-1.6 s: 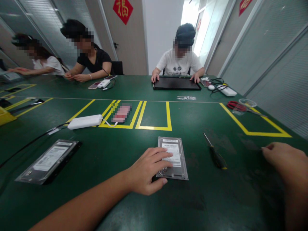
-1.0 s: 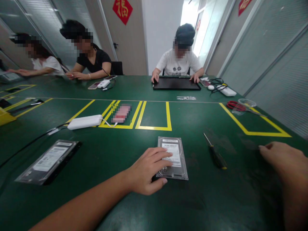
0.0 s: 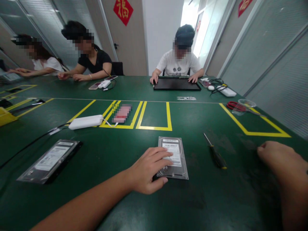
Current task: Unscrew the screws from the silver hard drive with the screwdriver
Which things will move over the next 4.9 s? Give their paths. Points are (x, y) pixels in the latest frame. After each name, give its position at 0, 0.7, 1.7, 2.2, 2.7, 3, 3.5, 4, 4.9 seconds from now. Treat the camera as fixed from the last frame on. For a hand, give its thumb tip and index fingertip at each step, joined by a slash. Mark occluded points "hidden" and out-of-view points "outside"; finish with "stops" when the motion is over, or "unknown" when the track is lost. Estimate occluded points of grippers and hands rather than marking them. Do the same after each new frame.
left hand: (164, 181)/(174, 165) (166, 181)/(175, 164) (189, 166)/(191, 162) (184, 162)/(186, 161) (176, 153)/(178, 153) (178, 152)/(179, 153) (177, 155)/(180, 156) (176, 154)/(178, 154) (182, 150)/(180, 153)
right hand: (257, 148)/(259, 150) (245, 138)/(244, 145) (186, 161)/(187, 166) (188, 158)/(185, 162) (182, 173)/(179, 169) (180, 179)/(177, 168) (179, 177)/(176, 167) stops

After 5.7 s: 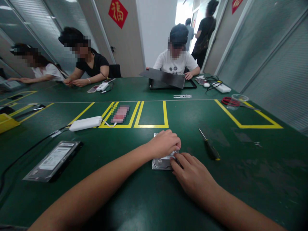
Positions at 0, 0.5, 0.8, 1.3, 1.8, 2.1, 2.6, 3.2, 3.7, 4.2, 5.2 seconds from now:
black and yellow screwdriver: (210, 146) (210, 146) (210, 146) (210, 146) (207, 143) (207, 143) (211, 139) (205, 119) (195, 119) (194, 123) (185, 132)
left hand: (178, 147)/(178, 149) (178, 148)/(177, 150) (177, 147)/(177, 150) (176, 148)/(178, 146) (178, 176)/(178, 160) (181, 183)/(179, 159) (178, 170)/(178, 159) (179, 171)/(178, 161) (178, 170)/(181, 158) (174, 170)/(183, 161) (177, 170)/(183, 159)
right hand: (176, 169)/(170, 161) (176, 171)/(171, 163) (175, 171)/(171, 162) (177, 167)/(174, 161) (206, 147)/(210, 148) (209, 150)/(214, 154) (212, 141)/(218, 146) (216, 116)/(216, 117) (206, 101)/(202, 112) (200, 108)/(201, 118) (184, 122)/(186, 126)

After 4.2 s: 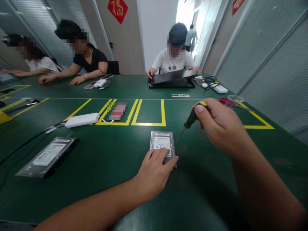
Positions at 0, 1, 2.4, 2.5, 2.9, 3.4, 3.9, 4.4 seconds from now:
black and yellow screwdriver: (190, 121) (180, 130) stops
right hand: (196, 106)/(196, 116) (180, 120)/(182, 124) (180, 120)/(181, 123) (180, 120)/(181, 122) (179, 120)/(180, 123) (179, 121)/(180, 124) (180, 119)/(179, 120) (182, 120)/(179, 114)

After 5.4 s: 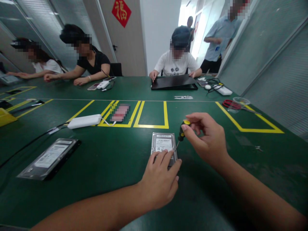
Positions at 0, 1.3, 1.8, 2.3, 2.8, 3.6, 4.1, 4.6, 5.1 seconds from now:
left hand: (179, 177)/(182, 161) (177, 178)/(181, 161) (177, 178)/(181, 161) (177, 178)/(181, 161) (177, 178)/(181, 161) (175, 172)/(181, 161) (174, 170)/(180, 160) stops
right hand: (185, 126)/(186, 118) (185, 126)/(184, 123) (186, 125)/(184, 123) (186, 126)/(186, 124) (186, 125)/(188, 123) (186, 126)/(188, 123) (185, 126)/(187, 125) (187, 125)/(187, 124) (190, 126)/(185, 121)

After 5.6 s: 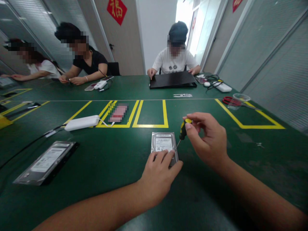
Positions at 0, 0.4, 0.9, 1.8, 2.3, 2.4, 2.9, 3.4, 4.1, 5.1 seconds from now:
right hand: (188, 125)/(187, 118) (184, 127)/(187, 123) (182, 128)/(186, 124) (187, 126)/(186, 117) (186, 126)/(187, 119) (187, 127)/(186, 120) (185, 127)/(183, 121) (189, 125)/(183, 120) (181, 128)/(185, 122) (181, 128)/(185, 123)

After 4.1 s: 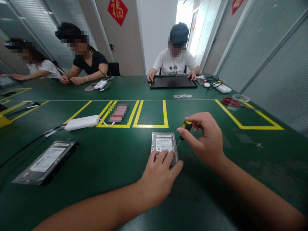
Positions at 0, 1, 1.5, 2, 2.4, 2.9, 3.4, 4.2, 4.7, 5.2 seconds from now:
right hand: (182, 128)/(186, 122) (182, 128)/(186, 123) (182, 128)/(185, 121) (190, 126)/(187, 118) (183, 127)/(187, 123) (182, 128)/(186, 123) (182, 128)/(188, 122) (187, 127)/(185, 122) stops

